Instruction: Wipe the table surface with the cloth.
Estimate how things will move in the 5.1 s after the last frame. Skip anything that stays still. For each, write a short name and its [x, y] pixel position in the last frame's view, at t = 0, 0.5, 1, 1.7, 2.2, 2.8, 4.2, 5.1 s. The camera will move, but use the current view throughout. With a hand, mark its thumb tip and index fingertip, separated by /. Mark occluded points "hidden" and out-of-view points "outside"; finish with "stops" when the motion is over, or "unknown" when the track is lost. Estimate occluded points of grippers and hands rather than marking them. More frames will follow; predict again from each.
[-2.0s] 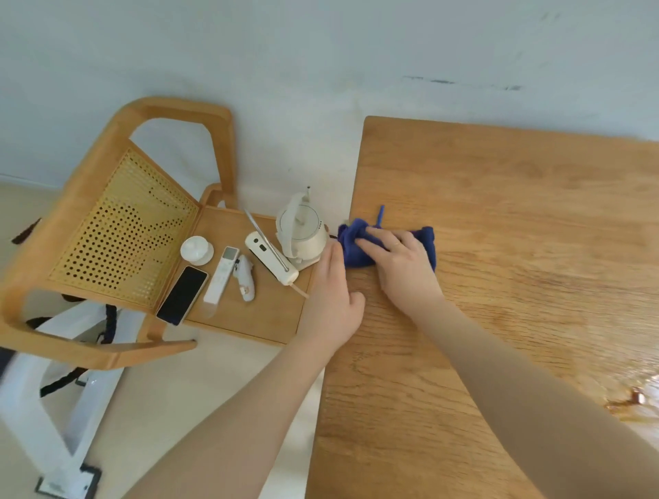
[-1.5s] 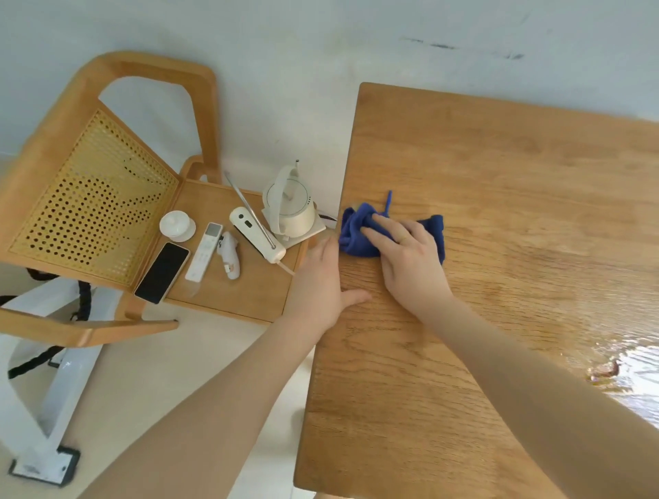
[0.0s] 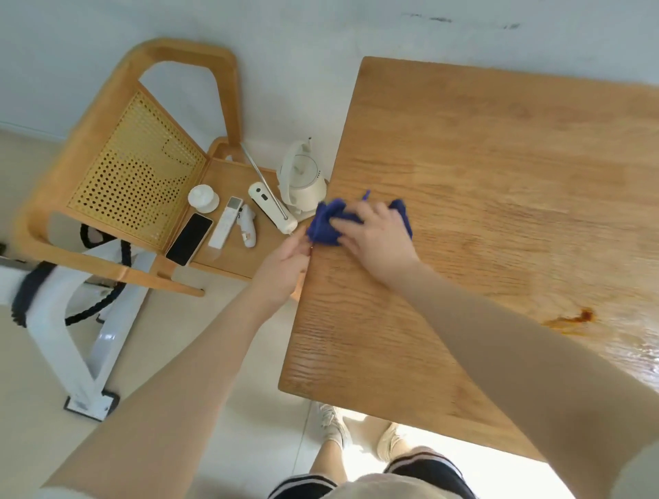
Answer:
blue cloth: [356, 220] [365, 294] [404, 239] [445, 259] [456, 227] [482, 219] [563, 247] [566, 263]
left hand: [309, 264]/[318, 220] [319, 286]/[331, 236] [375, 315]/[332, 232] [374, 314]/[332, 232] [427, 333]/[386, 244] [423, 332]/[385, 245] [493, 361]/[462, 264] [519, 338]/[491, 236]
right hand: [343, 234]/[339, 226] [348, 310]/[343, 295] [389, 250]/[387, 234] [429, 283]/[427, 247] [438, 235]/[429, 204] [471, 226]/[457, 206] [553, 255]/[535, 230] [549, 274]/[534, 252]

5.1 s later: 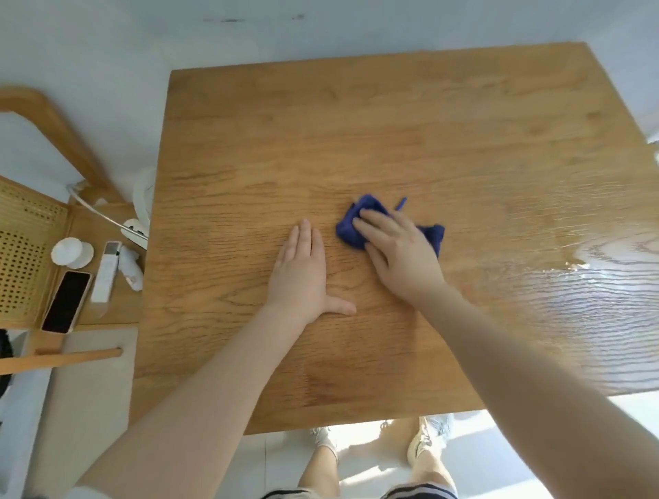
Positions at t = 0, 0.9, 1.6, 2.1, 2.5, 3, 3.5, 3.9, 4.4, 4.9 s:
blue cloth: [384, 227] [426, 255] [438, 230] [466, 273] [483, 202] [490, 204] [526, 255] [510, 166] [523, 180] [575, 248]
left hand: [359, 309]/[314, 220] [404, 303]/[372, 232] [425, 312]/[373, 235] [428, 317]/[377, 237] [429, 314]/[375, 235] [426, 295]/[393, 232] [509, 281]/[470, 228] [513, 294]/[466, 230] [516, 294]/[466, 231] [565, 286]/[514, 217]
right hand: [371, 241]/[360, 224] [431, 270]/[395, 265] [443, 240]/[410, 233] [472, 285]/[435, 272] [479, 206]/[458, 184] [487, 213]/[466, 193] [528, 268]/[493, 255] [507, 173]/[484, 156] [523, 188]/[499, 174] [570, 270]/[542, 248]

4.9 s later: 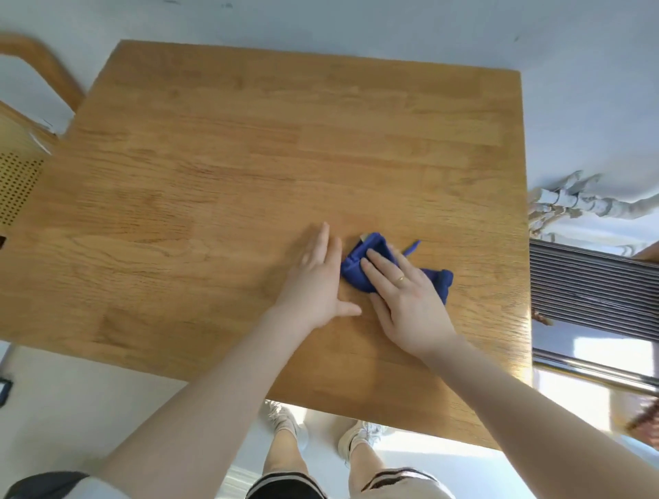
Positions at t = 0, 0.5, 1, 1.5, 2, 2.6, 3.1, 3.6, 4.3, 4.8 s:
blue cloth: [390, 271] [423, 232] [442, 213] [464, 239] [449, 296] [497, 265] [497, 224] [492, 281] [457, 328] [423, 308]
left hand: [363, 304]/[337, 226] [387, 299]/[353, 222] [386, 297]/[352, 222] [388, 296]/[351, 222] [388, 299]/[353, 223] [423, 327]/[424, 247] [435, 335]/[420, 252] [433, 333]/[418, 254] [323, 381]/[301, 322] [337, 380]/[315, 317]
right hand: [374, 290]/[364, 263] [409, 246]/[405, 223] [433, 220]/[429, 196] [454, 248]/[449, 225] [443, 311]/[424, 286] [496, 278]/[471, 255] [500, 241]/[474, 218] [490, 300]/[465, 275] [445, 344]/[432, 307] [412, 323]/[399, 293]

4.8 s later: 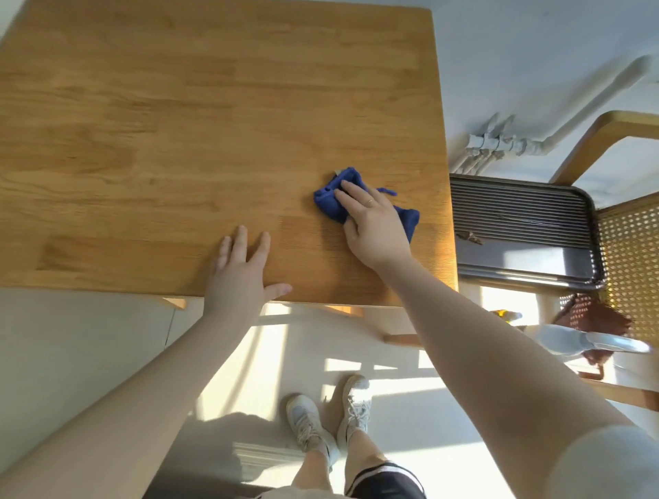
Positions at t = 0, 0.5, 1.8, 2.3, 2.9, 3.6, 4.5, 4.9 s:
blue cloth: [361, 206] [337, 246] [306, 267] [260, 271] [227, 264] [211, 250] [191, 198] [201, 258]
left hand: [290, 278]/[265, 226] [290, 278]/[263, 226] [259, 298]/[249, 237] [181, 262]/[166, 217] [180, 279]/[156, 214] [180, 279]/[154, 214] [181, 284]/[137, 211] [144, 279]/[103, 193]
right hand: [353, 219]/[340, 197] [332, 264]/[315, 245] [289, 277]/[284, 258] [239, 283]/[241, 261] [212, 288]/[191, 260] [187, 270]/[178, 252] [173, 210]/[158, 196] [196, 285]/[165, 258]

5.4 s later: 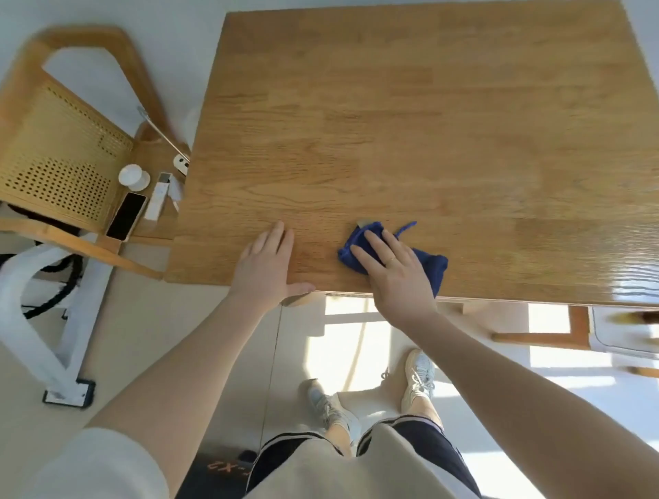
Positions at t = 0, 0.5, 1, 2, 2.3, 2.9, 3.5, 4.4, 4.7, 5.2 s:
blue cloth: [389, 258] [376, 216] [351, 220] [295, 255] [286, 215] [268, 219] [225, 231] [218, 271] [260, 225] [256, 233]
left hand: [318, 284]/[289, 221] [319, 281]/[292, 220] [316, 282]/[290, 222] [253, 278]/[221, 231] [254, 278]/[222, 232] [254, 281]/[223, 241] [167, 260]/[160, 221] [157, 254]/[163, 237] [201, 286]/[170, 230] [210, 279]/[180, 219]
right hand: [377, 275]/[359, 247] [360, 222]/[348, 202] [334, 223]/[324, 199] [290, 276]/[263, 256] [276, 227]/[253, 210] [257, 233]/[231, 212] [218, 246]/[191, 228] [222, 296]/[188, 277] [250, 232]/[237, 207] [248, 242]/[230, 216]

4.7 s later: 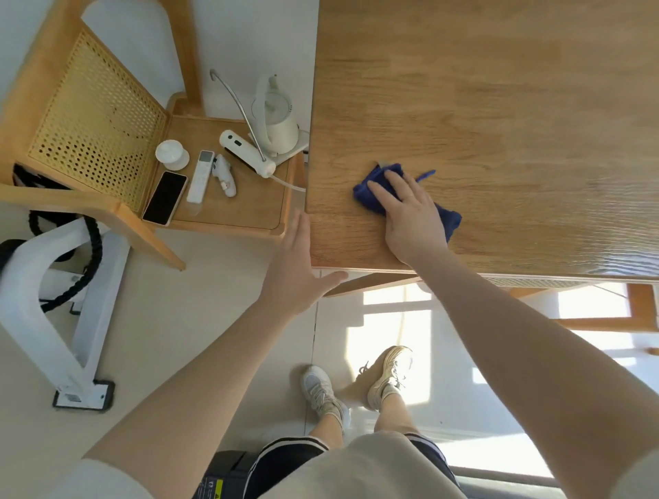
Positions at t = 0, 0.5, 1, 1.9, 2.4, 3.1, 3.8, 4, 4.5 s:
blue cloth: [403, 203] [395, 212] [357, 252] [356, 48] outside outside [332, 33] [334, 74] [333, 95]
left hand: [352, 269]/[307, 206] [348, 262]/[313, 195] [340, 268]/[309, 194] [284, 69]/[291, 52] outside outside outside outside outside
right hand: [391, 210]/[374, 183] [385, 221]/[364, 193] [354, 293]/[324, 266] [367, 30]/[353, 6] outside [305, 16]/[315, 25] [301, 45]/[309, 59] [298, 90]/[311, 99] [292, 106]/[306, 116]

